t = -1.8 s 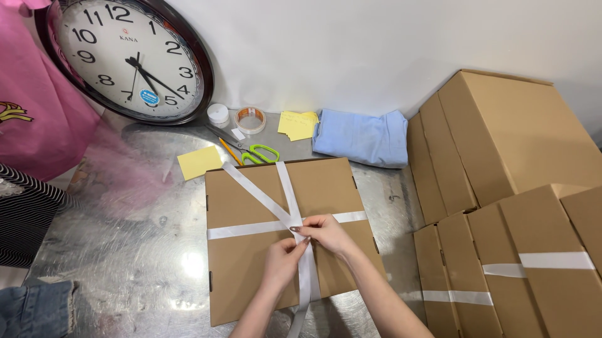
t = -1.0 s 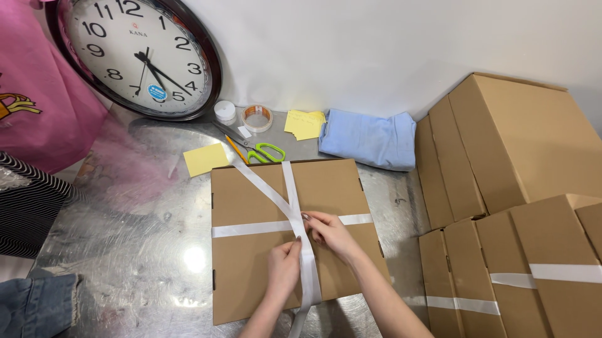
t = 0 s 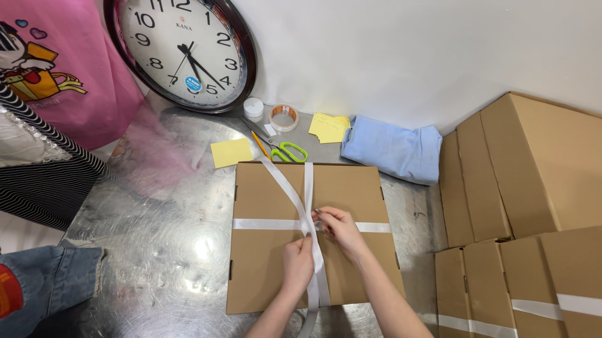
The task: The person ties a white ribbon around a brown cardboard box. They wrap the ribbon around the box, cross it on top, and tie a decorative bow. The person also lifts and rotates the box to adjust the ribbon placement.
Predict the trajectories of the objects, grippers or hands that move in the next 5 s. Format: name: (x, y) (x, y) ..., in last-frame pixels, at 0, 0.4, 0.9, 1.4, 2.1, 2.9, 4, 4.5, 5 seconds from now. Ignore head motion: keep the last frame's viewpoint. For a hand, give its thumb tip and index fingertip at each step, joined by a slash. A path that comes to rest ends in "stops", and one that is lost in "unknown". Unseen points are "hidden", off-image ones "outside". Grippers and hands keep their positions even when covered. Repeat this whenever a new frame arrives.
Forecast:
white ribbon: (309, 227) (308, 227) (305, 228) (305, 228) (307, 227) (316, 232) (324, 235) stops
left hand: (309, 235)/(301, 255) (308, 237)/(301, 255) (307, 241)/(300, 254) (309, 241)/(306, 256) (310, 239)/(305, 255) (312, 236)/(298, 258) (306, 252)/(296, 267) (302, 257)/(290, 271) (307, 259)/(293, 273)
right hand: (318, 213)/(312, 219) (322, 227)/(308, 215) (316, 232)/(300, 217) (313, 233)/(304, 221) (316, 232)/(304, 213) (335, 242)/(334, 240) (384, 196)/(410, 198) (381, 179)/(409, 178) (396, 178)/(404, 181)

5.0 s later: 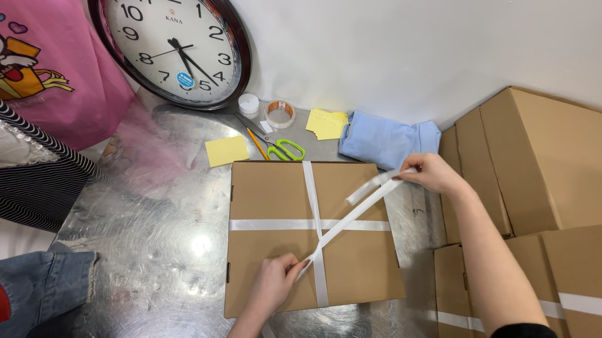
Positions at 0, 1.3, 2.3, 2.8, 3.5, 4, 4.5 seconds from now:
white ribbon: (321, 238) (315, 234) (309, 251) (310, 256) (313, 243) (312, 230) (317, 223)
left hand: (306, 263)/(292, 277) (299, 286)/(296, 291) (310, 280)/(301, 291) (300, 302)/(300, 309) (307, 267)/(306, 236) (315, 244)/(312, 251) (306, 242)/(307, 247)
right hand: (397, 178)/(405, 181) (332, 147)/(340, 155) (323, 280)/(316, 293) (308, 272)/(311, 283) (313, 257)/(314, 265) (327, 207)/(330, 219) (328, 180)/(327, 184)

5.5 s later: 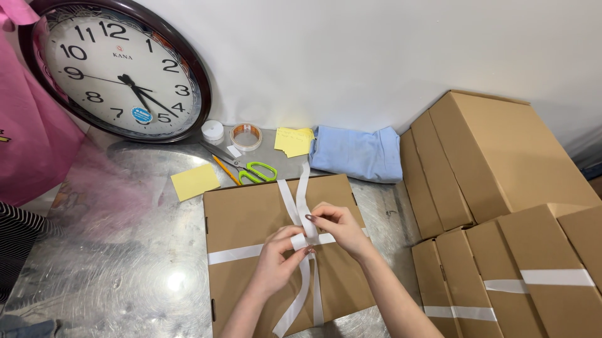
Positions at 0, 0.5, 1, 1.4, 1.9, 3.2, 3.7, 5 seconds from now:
left hand: (311, 247)/(315, 245) (302, 243)/(308, 246) (299, 245)/(306, 244) (300, 244)/(308, 243) (301, 244)/(309, 237) (287, 268)/(284, 278) (287, 273)/(284, 278) (291, 265)/(298, 263)
right hand: (311, 218)/(310, 224) (312, 224)/(303, 216) (305, 220)/(303, 221) (313, 230)/(326, 234) (302, 236)/(305, 241) (303, 212)/(303, 217) (297, 210)/(297, 219) (292, 228)/(298, 236)

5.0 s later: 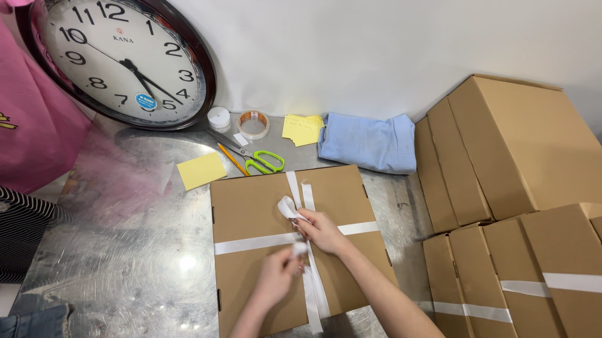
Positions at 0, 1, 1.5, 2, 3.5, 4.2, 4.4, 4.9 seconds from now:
left hand: (296, 259)/(304, 257) (284, 224)/(289, 217) (284, 231)/(284, 232) (294, 235)/(286, 240) (293, 231)/(292, 234) (283, 232)/(276, 252) (288, 248)/(287, 261) (301, 271)/(297, 281)
right hand: (299, 221)/(304, 230) (293, 231)/(290, 232) (292, 229)/(293, 224) (296, 219)/(297, 227) (296, 236)/(308, 225) (296, 216)/(308, 229) (297, 214)/(300, 228) (304, 198)/(315, 209)

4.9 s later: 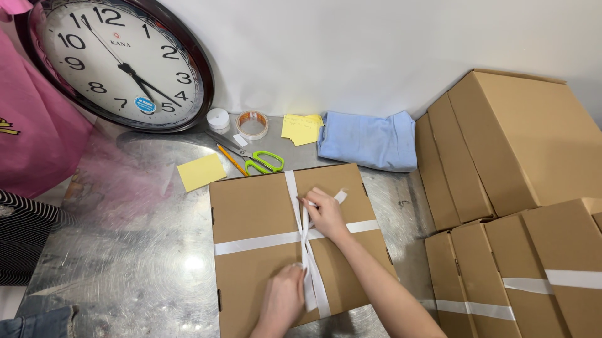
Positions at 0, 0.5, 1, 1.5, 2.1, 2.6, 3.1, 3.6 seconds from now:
left hand: (302, 271)/(298, 281) (300, 283)/(294, 292) (298, 272)/(295, 292) (281, 269)/(280, 276) (267, 228)/(267, 243) (267, 206)/(269, 220) (263, 201)/(268, 211) (245, 214)/(240, 204)
right hand: (304, 199)/(315, 209) (303, 192)/(312, 200) (308, 202)/(320, 191) (327, 240)/(329, 243) (333, 234)/(338, 243) (310, 252)/(304, 238) (294, 296)/(297, 296) (320, 268)/(325, 237)

